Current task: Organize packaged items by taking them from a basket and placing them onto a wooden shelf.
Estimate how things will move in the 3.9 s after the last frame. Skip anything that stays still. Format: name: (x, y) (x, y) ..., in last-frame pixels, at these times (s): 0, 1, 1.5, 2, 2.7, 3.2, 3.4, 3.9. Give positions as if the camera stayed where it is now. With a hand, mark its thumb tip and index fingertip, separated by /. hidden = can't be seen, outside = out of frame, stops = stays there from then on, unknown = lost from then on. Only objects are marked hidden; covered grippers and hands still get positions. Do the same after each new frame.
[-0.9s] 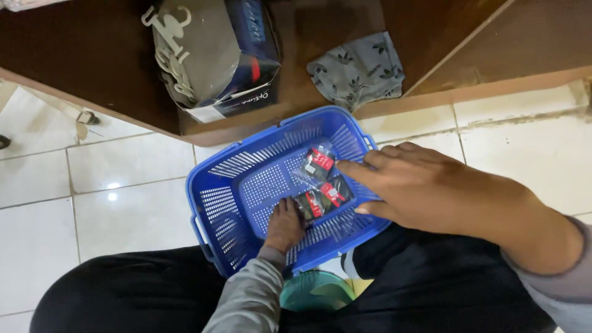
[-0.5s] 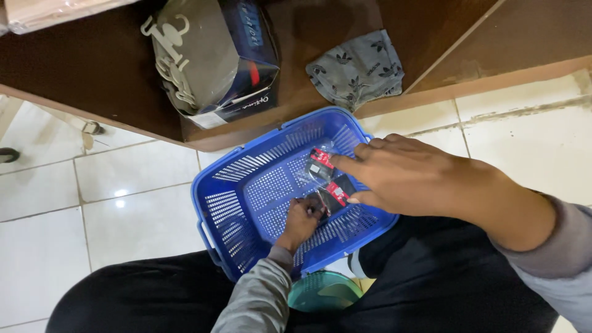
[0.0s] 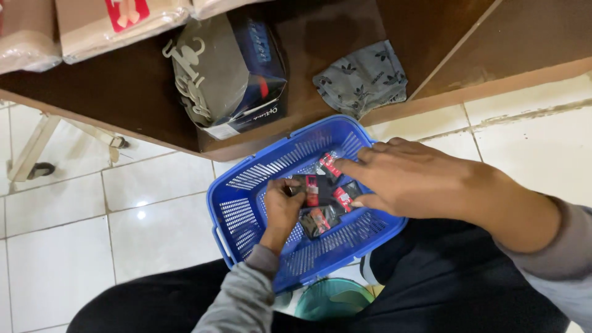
black packet with red label: (313, 190) outside outside outside outside stops
left hand: (304, 191)/(295, 186) (238, 170)/(257, 171) (277, 206)/(271, 196) (283, 206)/(275, 194) (295, 195)/(285, 188) (282, 273)/(276, 252) (280, 271)/(268, 234) (278, 257)/(265, 230)
right hand: (361, 206)/(333, 162) (455, 49)/outside outside outside outside (282, 201)/(282, 193) (325, 182)/(320, 173) (342, 204)/(346, 180)

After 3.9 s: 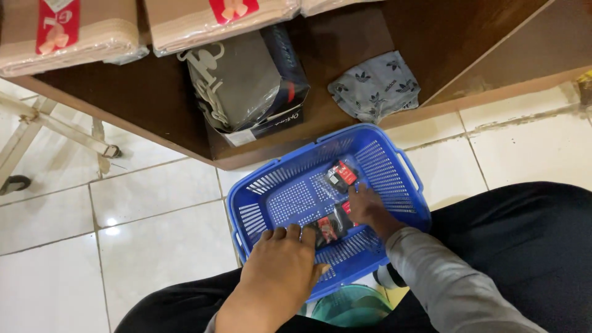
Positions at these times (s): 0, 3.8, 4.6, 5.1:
black packet with red label: (348, 212) outside stops
black packet with red label: (326, 229) (326, 229) (325, 243) (321, 247)
left hand: (324, 269)/(307, 242) (310, 261)/(304, 245) (227, 228)/(202, 204) (225, 226)/(205, 196)
right hand: (351, 215)/(353, 191) (460, 34)/outside (329, 249)/(319, 228) (320, 242)/(316, 236)

